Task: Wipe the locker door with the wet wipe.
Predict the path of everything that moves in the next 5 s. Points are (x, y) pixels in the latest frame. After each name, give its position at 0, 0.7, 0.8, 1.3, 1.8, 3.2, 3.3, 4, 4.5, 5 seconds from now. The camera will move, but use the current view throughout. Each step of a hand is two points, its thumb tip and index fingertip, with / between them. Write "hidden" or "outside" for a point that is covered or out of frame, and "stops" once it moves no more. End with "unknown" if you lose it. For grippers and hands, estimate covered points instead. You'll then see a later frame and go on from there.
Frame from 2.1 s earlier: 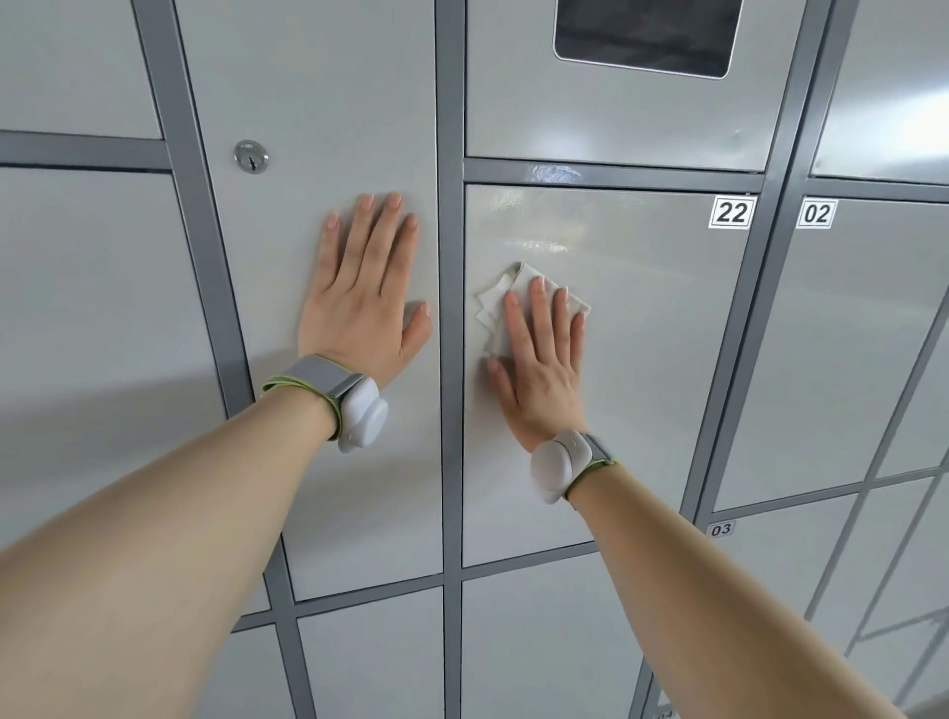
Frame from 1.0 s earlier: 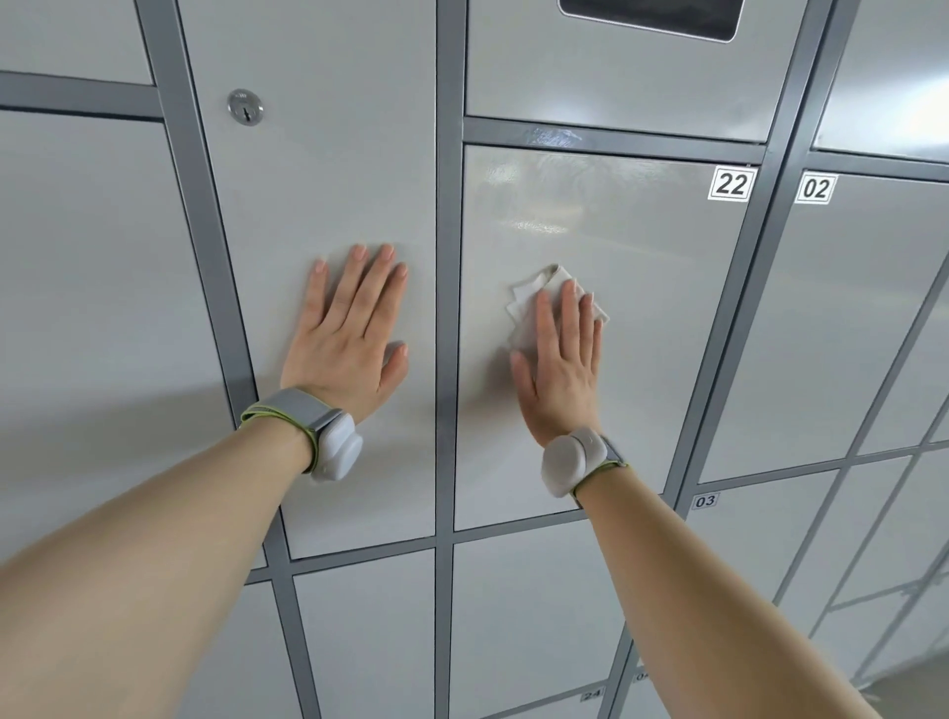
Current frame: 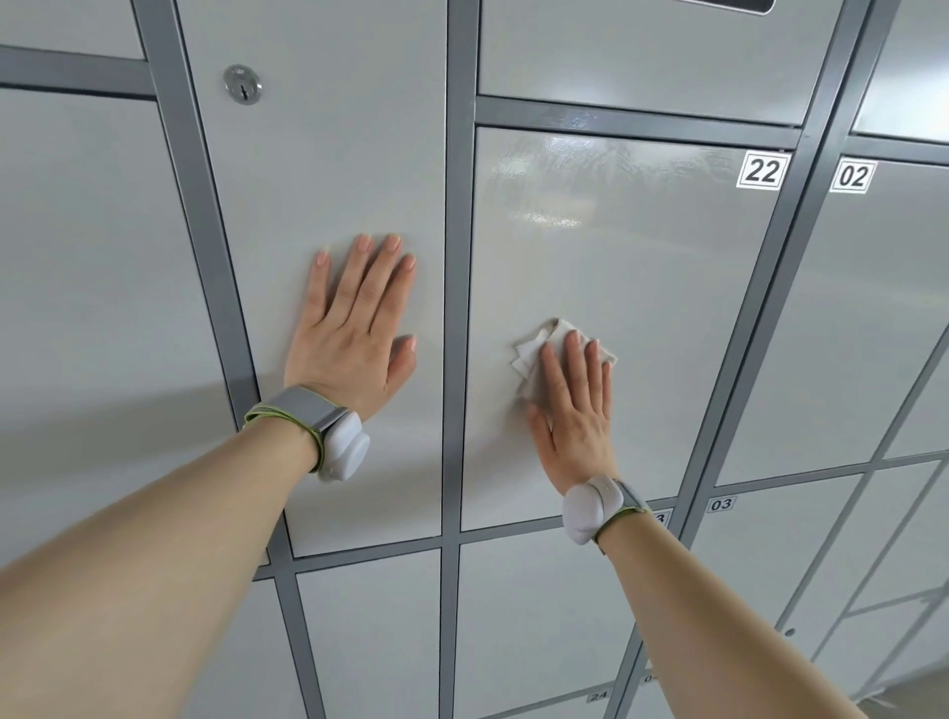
white wet wipe: (562, 360) (527, 364) (534, 374) (554, 333) (513, 375) (531, 417) (543, 414) (541, 414) (582, 398) (513, 427)
left hand: (402, 324)/(398, 248) (403, 327)/(401, 249) (402, 326)/(401, 248) (402, 325)/(400, 248) (402, 325)/(401, 248) (425, 387)/(424, 316) stops
right hand: (535, 392)/(554, 339) (503, 400)/(513, 343) (513, 408)/(520, 354) (517, 360)/(546, 315) (489, 412)/(500, 357) (517, 453)/(521, 399) (528, 451)/(533, 396) (520, 455)/(532, 397) (550, 434)/(578, 381) (493, 467)/(500, 409)

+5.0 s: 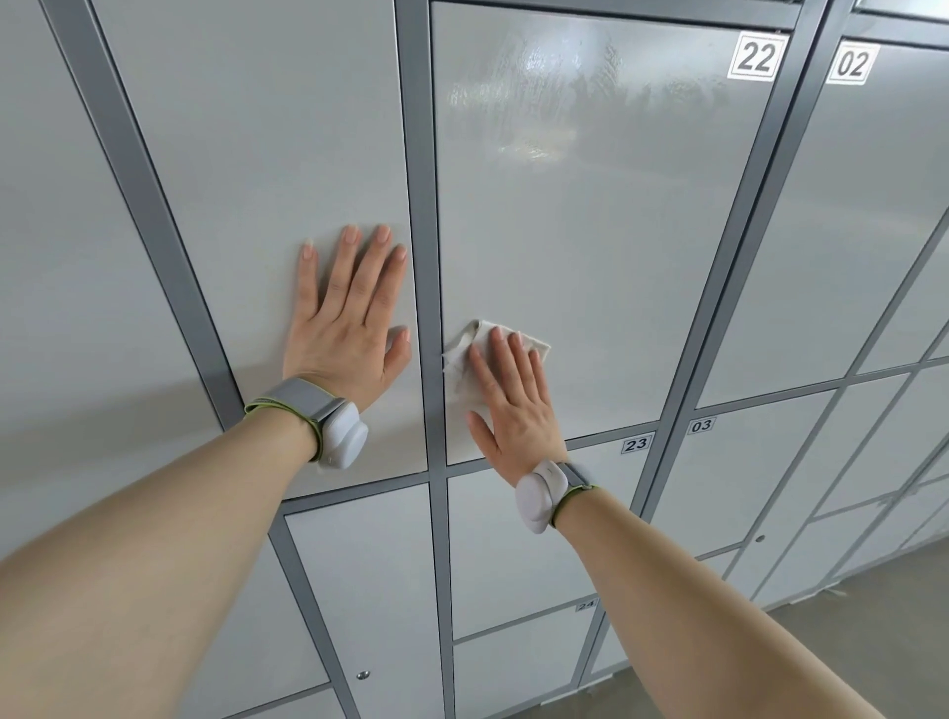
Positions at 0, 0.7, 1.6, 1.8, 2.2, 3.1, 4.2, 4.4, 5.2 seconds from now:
white wet wipe: (494, 359) (535, 329) (535, 369) (549, 356) (498, 356) (538, 374) (536, 398) (516, 398) (525, 428)
left hand: (395, 315)/(390, 239) (394, 315)/(389, 238) (404, 326)/(397, 248) (392, 358)/(391, 287) stops
right hand: (475, 400)/(479, 341) (500, 365)/(529, 312) (514, 403)/(534, 350) (516, 383)/(550, 338) (464, 385)/(493, 339) (507, 406)/(539, 359) (509, 428)/(536, 378) (486, 434)/(510, 381) (504, 461)/(525, 408)

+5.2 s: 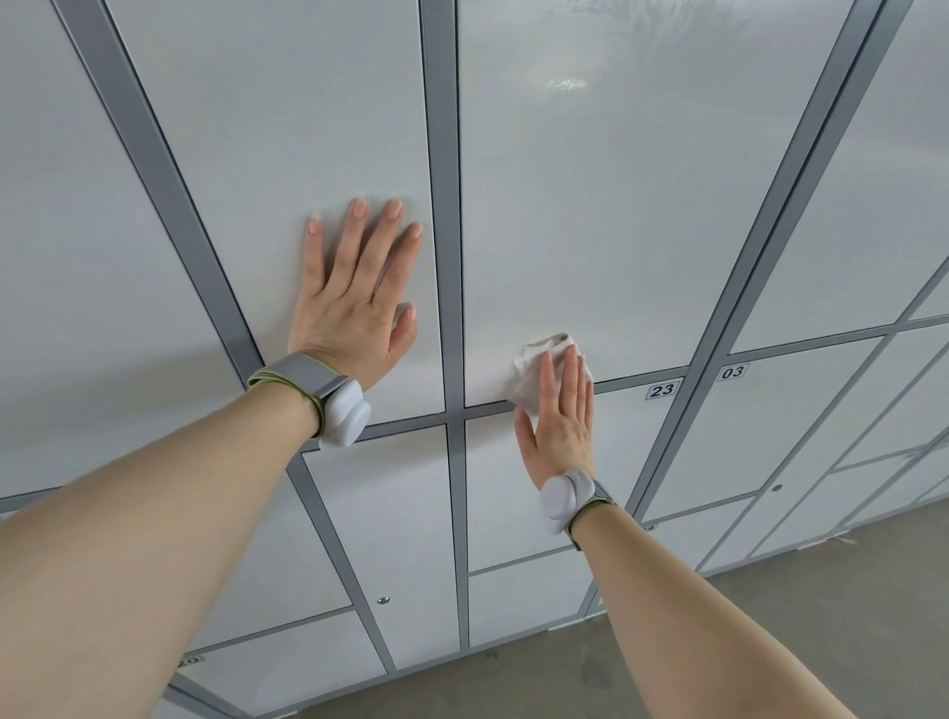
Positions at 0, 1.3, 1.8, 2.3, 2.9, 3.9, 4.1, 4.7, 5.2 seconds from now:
white wet wipe: (547, 371) (475, 365) (452, 232) (438, 27) outside outside (308, 2) outside (329, 34)
left hand: (402, 293)/(408, 214) (307, 310)/(316, 223) (231, 220)/(221, 104) (140, 58)/outside (128, 11)/outside (131, 13)/outside (132, 18)/outside (136, 25)/outside (134, 23)/outside
right hand: (524, 405)/(548, 350) (453, 403)/(477, 346) (434, 289)/(446, 211) (399, 101)/(439, 1) outside (240, 8)/outside (250, 71)/outside (359, 27)/outside (333, 82)/outside

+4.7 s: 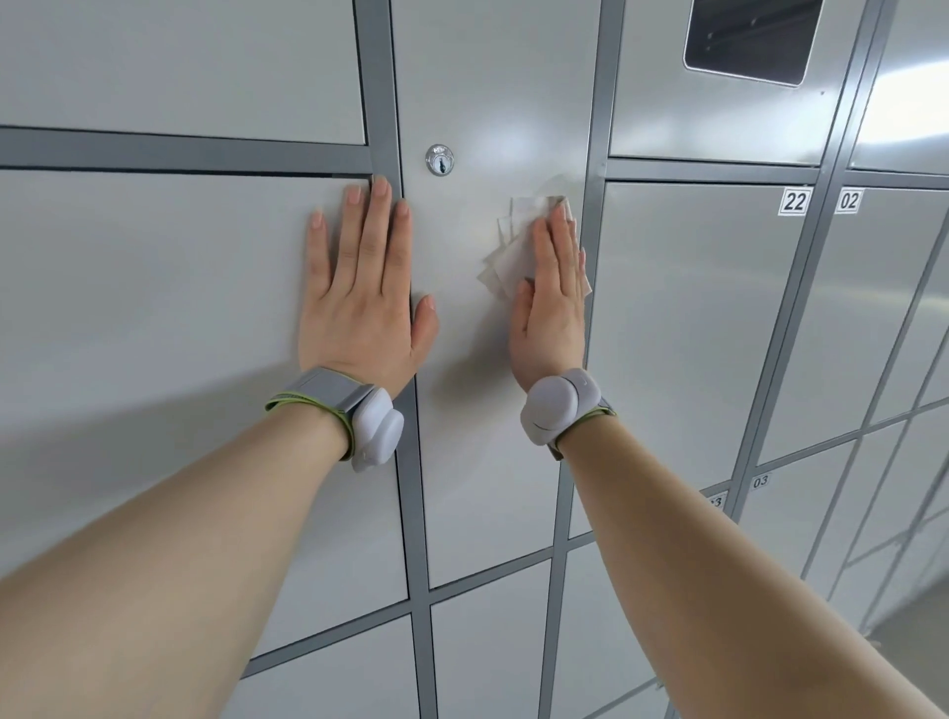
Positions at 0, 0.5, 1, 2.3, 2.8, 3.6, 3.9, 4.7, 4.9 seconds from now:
white wet wipe: (535, 251) (518, 281) (541, 256) (531, 230) (500, 280) (486, 243) (503, 267) (445, 284) (475, 298)
left hand: (413, 287)/(389, 197) (410, 285)/(387, 195) (405, 280)/(384, 195) (326, 293)/(296, 206) stops
right hand: (538, 277)/(546, 221) (520, 308)/(519, 256) (550, 291)/(550, 227) (537, 273)/(533, 198) (518, 305)/(493, 246) (496, 281)/(481, 210) (518, 296)/(492, 234) (470, 315)/(432, 253) (494, 324)/(459, 265)

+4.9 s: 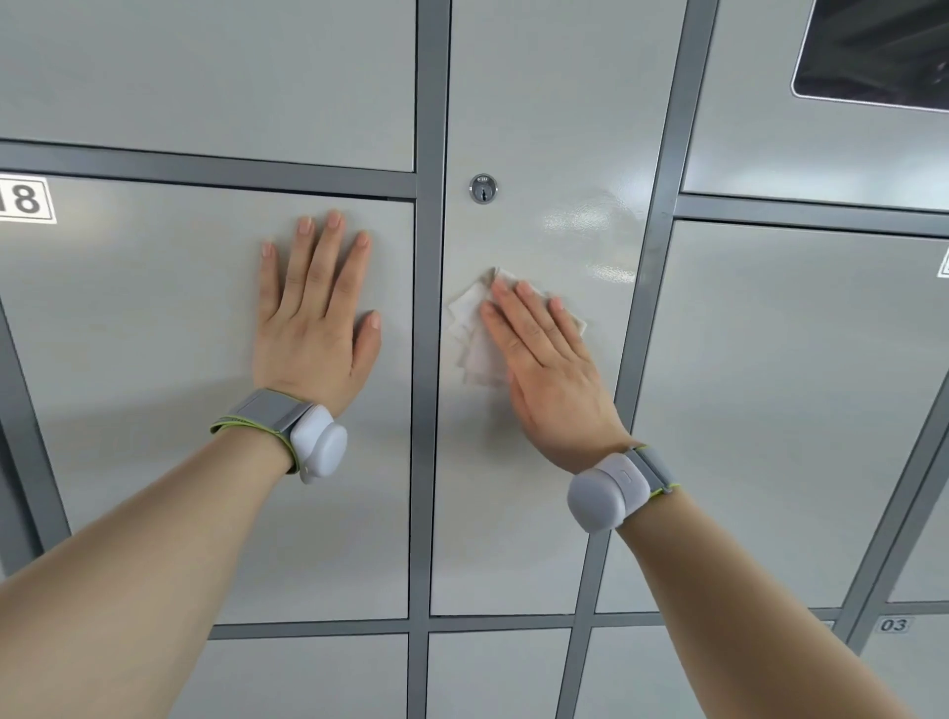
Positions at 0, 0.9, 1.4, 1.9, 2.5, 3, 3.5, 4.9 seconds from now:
white wet wipe: (512, 326) (482, 360) (569, 338) (496, 348) (573, 361) (502, 345) (511, 394) (536, 404)
left hand: (366, 300)/(352, 225) (363, 298)/(353, 226) (366, 299)/(352, 226) (364, 299)/(354, 225) (366, 300)/(353, 225) (356, 345)/(334, 274) (356, 360)/(331, 293) (354, 361)/(331, 294)
right hand: (530, 355)/(497, 291) (515, 389)/(471, 331) (584, 379)/(577, 303) (526, 397)/(485, 321) (588, 406)/(578, 328) (512, 389)/(497, 315) (537, 440)/(505, 366) (553, 445)/(535, 376)

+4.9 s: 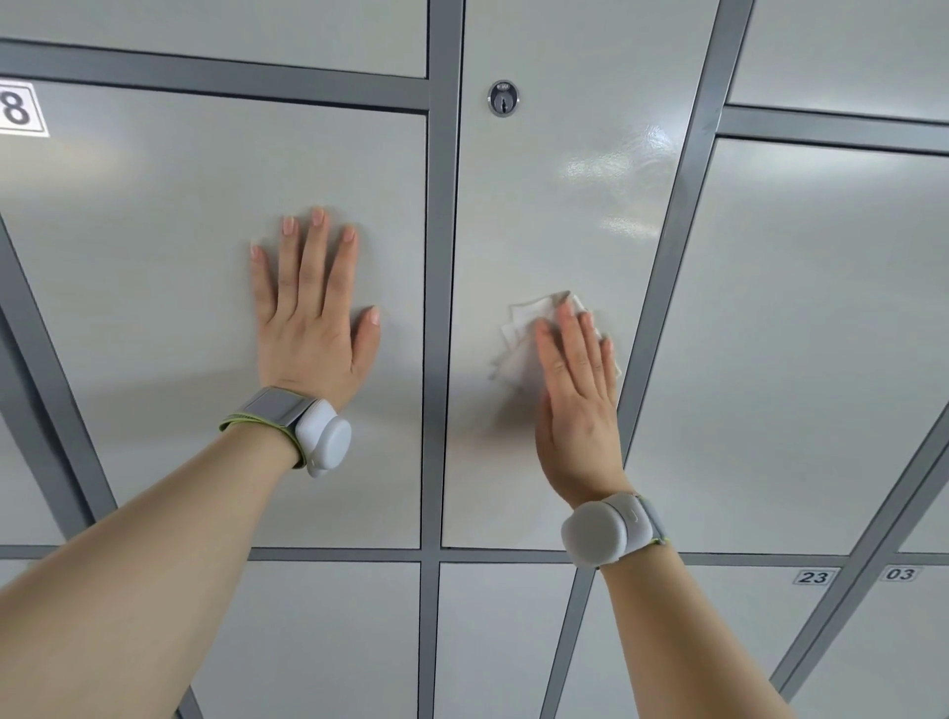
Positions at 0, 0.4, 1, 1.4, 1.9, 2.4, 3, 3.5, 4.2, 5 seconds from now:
white wet wipe: (552, 344) (534, 317) (509, 359) (577, 357) (491, 353) (522, 390) (500, 376) (533, 414) (501, 405) (557, 395)
left hand: (364, 295)/(339, 222) (364, 295)/(340, 222) (376, 337)/(353, 269) (378, 349)/(354, 283) (373, 349)/(356, 285) (375, 349)/(356, 287) (374, 352)/(357, 287) (372, 352)/(356, 287) (371, 351)/(356, 287) (373, 399)/(362, 337)
right hand: (567, 386)/(552, 314) (541, 365)/(540, 284) (513, 404)/(504, 331) (572, 400)/(594, 337) (478, 386)/(491, 324) (523, 423)/(529, 364) (493, 408)/(502, 347) (537, 451)/(540, 388) (502, 444)/(499, 379) (539, 429)/(572, 375)

